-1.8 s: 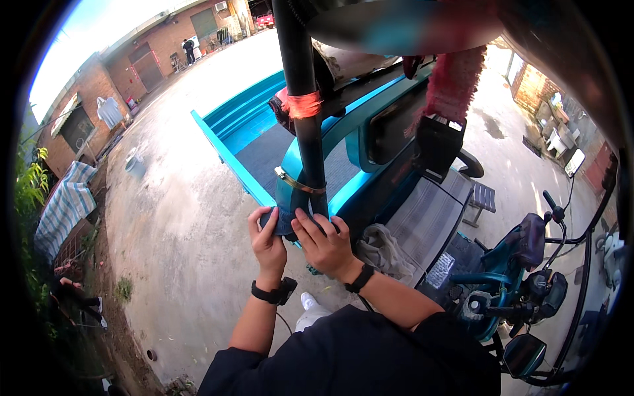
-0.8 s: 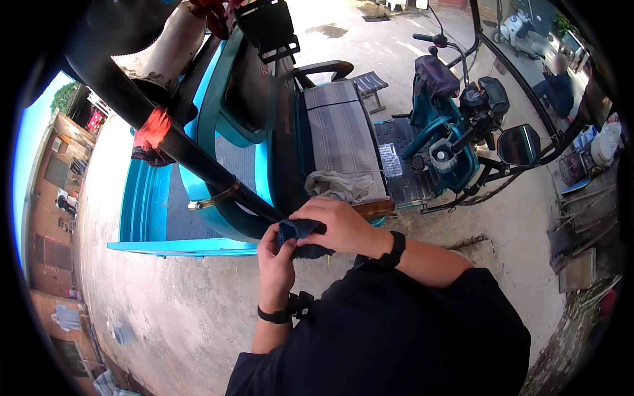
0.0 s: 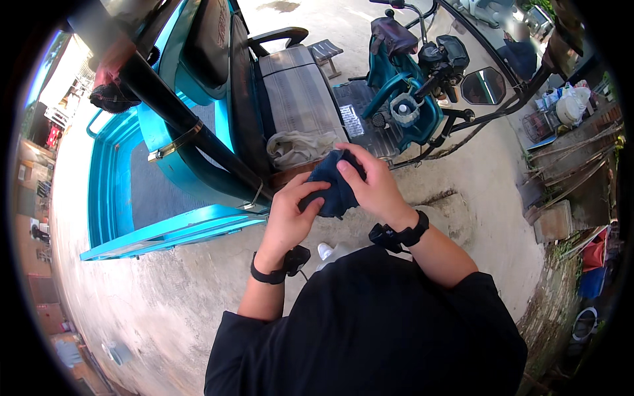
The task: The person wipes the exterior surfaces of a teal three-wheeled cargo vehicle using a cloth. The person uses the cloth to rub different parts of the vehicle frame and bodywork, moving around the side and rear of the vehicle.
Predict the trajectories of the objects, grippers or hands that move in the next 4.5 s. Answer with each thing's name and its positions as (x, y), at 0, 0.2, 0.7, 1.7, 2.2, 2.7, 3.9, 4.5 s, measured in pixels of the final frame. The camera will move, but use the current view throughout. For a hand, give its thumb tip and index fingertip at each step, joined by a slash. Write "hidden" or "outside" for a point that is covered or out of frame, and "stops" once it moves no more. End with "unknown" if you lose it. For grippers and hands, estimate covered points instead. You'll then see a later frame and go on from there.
dark blue cloth: (332, 184) (347, 185) (400, 179) (326, 142) (253, 111) (202, 58) (211, 17) (203, 65)
left hand: (322, 206)/(327, 186) (344, 206)/(348, 171) (389, 190)/(382, 160) (316, 151)/(304, 131) (261, 136)/(236, 119) (177, 166)/(145, 166) (185, 164)/(164, 172) (186, 166)/(164, 176)
right hand: (339, 170)/(338, 148) (362, 177)/(357, 148) (420, 199)/(407, 186) (352, 162)/(334, 135) (268, 112)/(239, 101) (215, 55)/(190, 48) (223, 13)/(203, 12) (220, 53)/(195, 49)

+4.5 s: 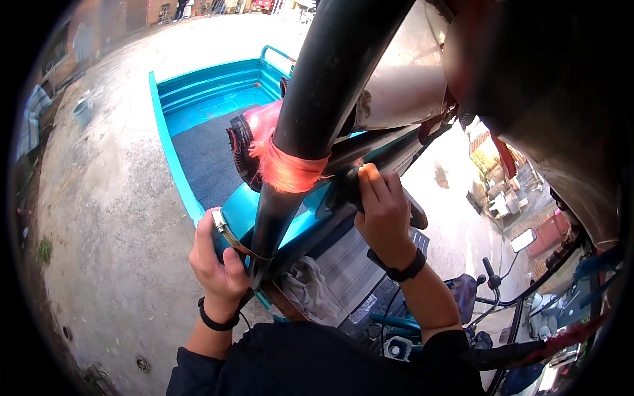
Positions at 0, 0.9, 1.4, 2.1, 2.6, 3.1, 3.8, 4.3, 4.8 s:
dark blue cloth: (349, 187) (344, 192) (346, 193) (342, 224) (334, 222) (326, 214) (338, 223) (326, 212) (331, 214)
left hand: (231, 245)/(216, 210) (229, 245)/(215, 212) (229, 242)/(214, 208) (225, 232)/(211, 200) (226, 232)/(214, 201) (221, 231)/(209, 200) (225, 235)/(211, 201) (221, 237)/(209, 201) (217, 233)/(210, 199)
right hand: (367, 198)/(363, 170) (359, 210)/(354, 174) (347, 214)/(341, 198) (349, 230)/(341, 214) (328, 226)/(335, 218) (323, 216)/(334, 209) (339, 229)/(344, 216) (328, 216)/(335, 206) (335, 217)/(339, 204)

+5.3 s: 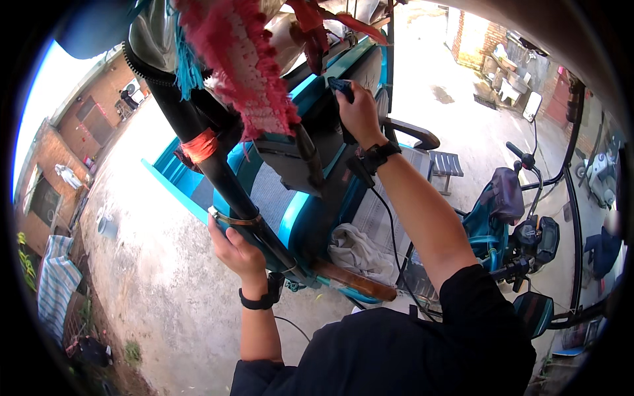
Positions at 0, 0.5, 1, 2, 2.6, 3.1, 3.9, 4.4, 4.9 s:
dark blue cloth: (342, 89) (324, 108) (330, 94) (339, 76) (271, 170) (294, 137) (352, 86) (352, 79) (346, 79)
left hand: (228, 228)/(215, 211) (227, 227)/(214, 210) (228, 230)/(215, 212) (234, 229)/(218, 213) (238, 230)/(218, 213) (239, 233)/(221, 215) stops
right hand: (339, 93)/(342, 86) (318, 114)/(319, 104) (286, 148)/(286, 127) (340, 85)/(343, 73) (273, 178)/(255, 161) (286, 141)/(280, 124) (346, 67)/(344, 60) (350, 64)/(346, 57) (358, 53)/(359, 48)

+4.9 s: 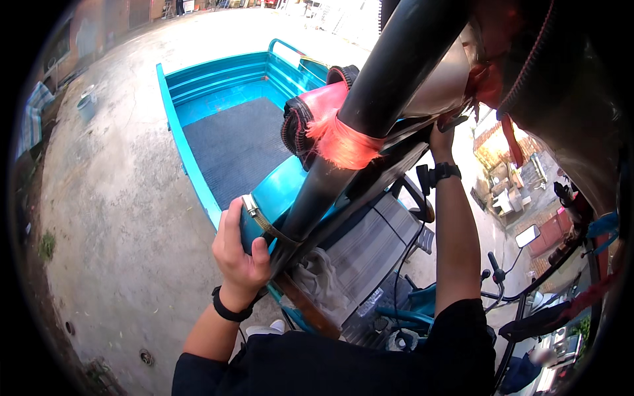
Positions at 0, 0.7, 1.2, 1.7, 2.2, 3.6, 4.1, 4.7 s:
dark blue cloth: (421, 130) (420, 127) (375, 190) (384, 160) (361, 164) (412, 134) (419, 137) (405, 110)
right hand: (437, 112)/(438, 106) (429, 126)/(418, 122) (410, 135)/(376, 138) (388, 154)/(401, 133) (342, 182)/(365, 152) (425, 102)/(412, 82) (419, 157)/(442, 111) (393, 116)/(410, 90)

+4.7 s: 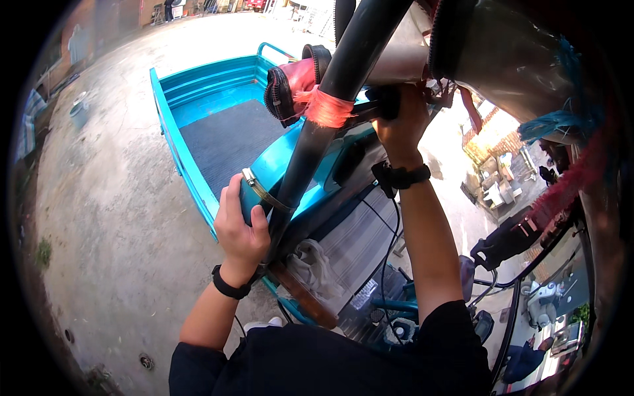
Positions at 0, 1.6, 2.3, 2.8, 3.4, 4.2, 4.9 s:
dark blue cloth: (383, 102) (418, 107) (374, 293) (420, 339) (449, 379) (445, 321) (422, 337)
left hand: (261, 203)/(238, 173) (263, 207)/(243, 177) (234, 190)/(223, 162) (227, 173)/(222, 153) (231, 161)/(225, 148) (215, 175)/(195, 150) (212, 192)/(196, 173)
right hand: (373, 108)/(387, 83) (422, 106)/(429, 96) (370, 299)/(380, 284) (422, 342)/(431, 333) (451, 382)/(461, 367) (450, 323)/(452, 314) (424, 341)/(426, 333)

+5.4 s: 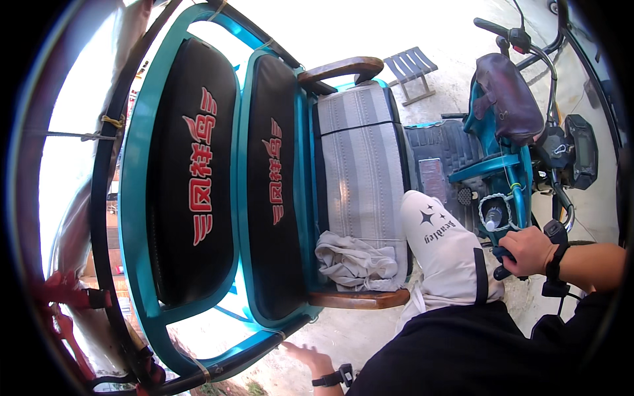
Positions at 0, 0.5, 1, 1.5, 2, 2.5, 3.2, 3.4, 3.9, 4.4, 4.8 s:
dark blue cloth: (503, 253) (505, 256) (508, 264) (509, 265) (509, 266) (500, 219) (472, 145) (453, 149) (515, 173) (477, 15) (485, 33)
left hand: (285, 340)/(285, 348) (324, 292)/(332, 304) (327, 303)/(327, 317) (332, 302)/(331, 319) (333, 302)/(332, 320) (336, 303)/(333, 320) (335, 285)/(334, 284) (339, 246)/(339, 243) (335, 241)/(336, 239) (251, 157)/(253, 140) (192, 95)/(162, 83)
right hand: (507, 259)/(506, 248) (509, 261)/(507, 248) (515, 268)/(511, 256) (516, 268)/(513, 259) (515, 270)/(513, 262) (514, 269)/(513, 261) (467, 132)/(470, 129) (448, 132)/(454, 129) (512, 156)/(517, 153) (475, 16)/(472, 4) (481, 37)/(484, 28)

